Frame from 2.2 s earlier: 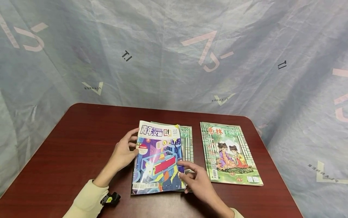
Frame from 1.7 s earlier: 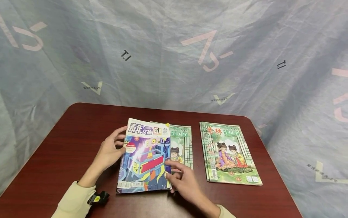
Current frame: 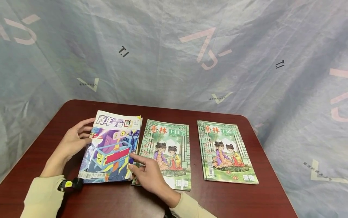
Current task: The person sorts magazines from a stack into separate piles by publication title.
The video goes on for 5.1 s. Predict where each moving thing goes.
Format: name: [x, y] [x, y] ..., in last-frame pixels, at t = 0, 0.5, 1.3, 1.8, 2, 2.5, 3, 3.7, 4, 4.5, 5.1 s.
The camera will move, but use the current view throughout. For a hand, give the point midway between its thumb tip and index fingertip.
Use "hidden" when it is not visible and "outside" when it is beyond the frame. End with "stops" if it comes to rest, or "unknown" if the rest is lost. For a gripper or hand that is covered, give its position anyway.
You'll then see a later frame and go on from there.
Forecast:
purple illustrated magazine: [112, 147] [108, 149] [107, 151] stops
left hand: [93, 129] [90, 131] [86, 137] [85, 136] [86, 136] [88, 134] [88, 132] [98, 129] [107, 128] [125, 134] [136, 140]
right hand: [127, 161] [121, 165] [122, 168] [122, 169] [122, 170] [121, 171] [126, 168] [132, 164] [140, 162] [155, 159] [169, 158]

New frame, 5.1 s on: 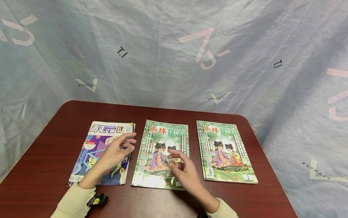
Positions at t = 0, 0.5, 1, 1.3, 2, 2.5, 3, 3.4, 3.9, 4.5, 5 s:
green magazine with two girls on the cover: [164, 153] [164, 153] [164, 153] [164, 153] [164, 153] [166, 154] [166, 155] [167, 156] [170, 153] [182, 149] [196, 147]
left hand: [135, 140] [140, 145] [140, 148] [140, 149] [142, 150] [143, 150] [144, 152] [147, 156] [149, 153] [161, 149] [174, 148]
right hand: [168, 158] [178, 159] [187, 158] [188, 158] [186, 160] [187, 159] [188, 160] [189, 159] [192, 157] [206, 151] [218, 150]

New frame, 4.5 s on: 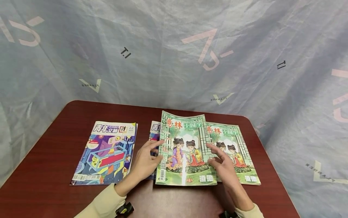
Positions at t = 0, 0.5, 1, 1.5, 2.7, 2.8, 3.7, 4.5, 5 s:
green magazine with two girls on the cover: [185, 149] [198, 148] [212, 149] [227, 150] [233, 149] [233, 149] [231, 151] stops
left hand: [164, 150] [176, 148] [191, 151] [205, 151] [214, 151] [214, 151] [216, 157] [217, 157] [214, 154]
right hand: [208, 152] [221, 151] [234, 151] [249, 153] [258, 150] [257, 150] [255, 153] [255, 155] [260, 152]

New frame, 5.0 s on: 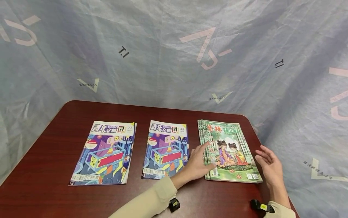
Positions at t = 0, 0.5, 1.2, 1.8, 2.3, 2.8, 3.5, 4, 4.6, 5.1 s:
left hand: [213, 152] [207, 149] [187, 146] [163, 143] [149, 142] [146, 145] [148, 149] [150, 148] [153, 155] [154, 155]
right hand: [259, 151] [257, 147] [239, 145] [222, 149] [210, 152] [201, 153] [194, 158] stops

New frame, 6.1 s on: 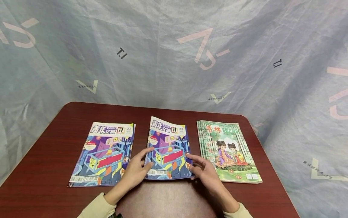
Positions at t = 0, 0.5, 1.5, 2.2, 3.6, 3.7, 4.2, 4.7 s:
purple illustrated magazine: [169, 149] [169, 146] [154, 146] [137, 146] [115, 143] [114, 144] [112, 149] [111, 150]
left hand: [154, 156] [153, 154] [137, 154] [120, 154] [96, 150] [95, 151] [93, 154] [89, 157]
right hand: [188, 161] [188, 161] [172, 163] [156, 164] [130, 162] [129, 163] [128, 169] [128, 168]

